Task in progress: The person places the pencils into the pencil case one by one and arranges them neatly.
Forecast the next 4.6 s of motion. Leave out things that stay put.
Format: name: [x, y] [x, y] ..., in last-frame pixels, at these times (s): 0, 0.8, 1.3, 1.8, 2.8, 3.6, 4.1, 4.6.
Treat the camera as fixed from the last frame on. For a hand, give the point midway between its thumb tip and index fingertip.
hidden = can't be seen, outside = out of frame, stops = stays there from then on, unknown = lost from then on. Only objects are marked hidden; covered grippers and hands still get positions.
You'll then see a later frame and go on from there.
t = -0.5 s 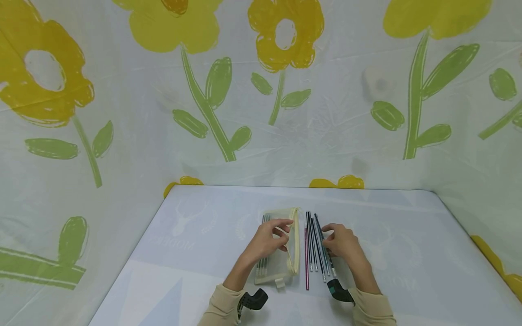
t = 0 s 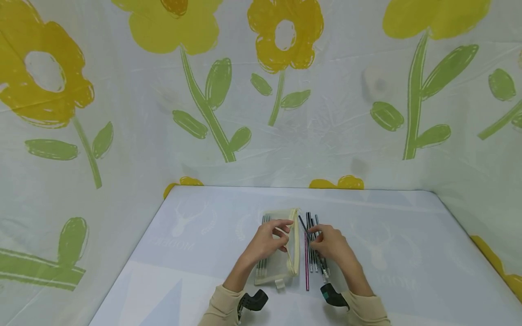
dark pencil with silver end: [313, 245] [307, 242] [301, 246] [298, 247] [304, 244] [294, 238] [288, 240] hidden
right hand: [309, 240] [303, 238] [298, 234] [295, 235] [305, 246] [294, 244] [289, 240] [313, 235]

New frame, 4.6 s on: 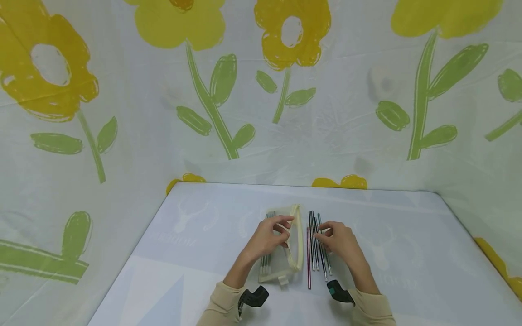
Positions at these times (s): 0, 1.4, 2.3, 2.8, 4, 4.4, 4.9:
teal pencil with silver end: [324, 244] [325, 245] [324, 243] [313, 242] [299, 242] [299, 243] hidden
right hand: [316, 234] [325, 240] [322, 238] [310, 239] [300, 236] stops

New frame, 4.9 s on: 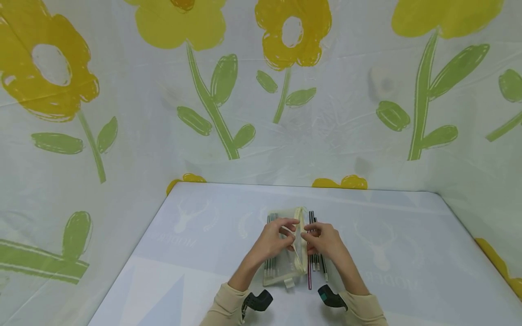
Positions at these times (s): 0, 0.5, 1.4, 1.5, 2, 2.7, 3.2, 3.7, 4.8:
dark striped pencil with eraser: [321, 249] [321, 249] [322, 249] [322, 249] [322, 249] [322, 248] [318, 247] [311, 245] [305, 245]
right hand: [302, 233] [315, 236] [320, 242] [320, 242] [321, 242] [321, 241] [315, 239] [308, 238] [305, 233]

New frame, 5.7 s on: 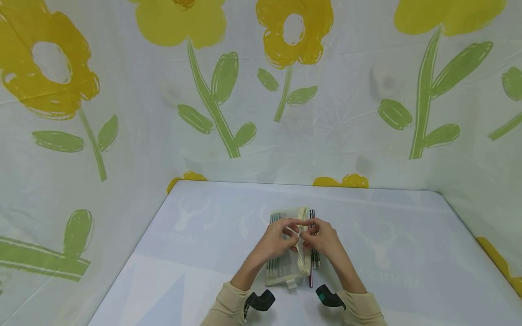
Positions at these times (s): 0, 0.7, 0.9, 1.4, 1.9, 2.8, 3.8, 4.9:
dark striped pencil with eraser: [316, 240] [316, 240] [317, 239] [320, 240] [321, 240] [321, 240] [312, 239] [305, 240]
right hand: [301, 230] [313, 236] [316, 240] [324, 240] [322, 240] [321, 239] [310, 238] [302, 235]

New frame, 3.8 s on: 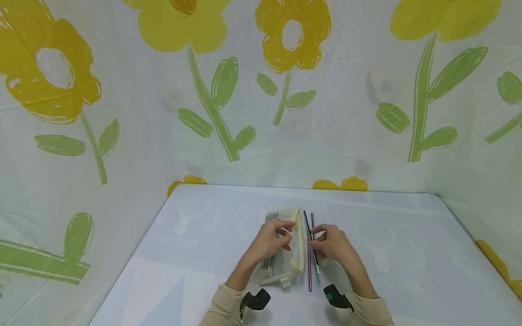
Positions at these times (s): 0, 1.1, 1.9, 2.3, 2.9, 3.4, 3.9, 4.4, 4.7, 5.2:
dark striped pencil with eraser: [312, 242] [304, 243] [302, 245] hidden hidden hidden hidden hidden hidden hidden
right hand: [310, 240] [302, 238] [299, 236] [297, 236] [305, 235] [311, 237] [313, 240] stops

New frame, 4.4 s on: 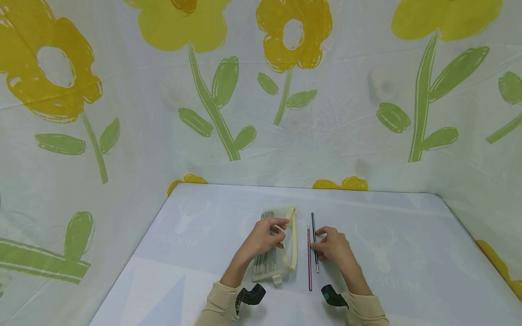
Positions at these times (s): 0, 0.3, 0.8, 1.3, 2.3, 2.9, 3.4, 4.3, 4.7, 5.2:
dark striped pencil with eraser: [316, 243] [316, 243] [315, 242] [316, 242] [308, 242] [303, 242] [300, 243] hidden hidden hidden
right hand: [314, 242] [314, 242] [315, 242] [316, 242] [307, 241] [302, 241] [298, 238] [293, 236] [294, 237] [302, 238]

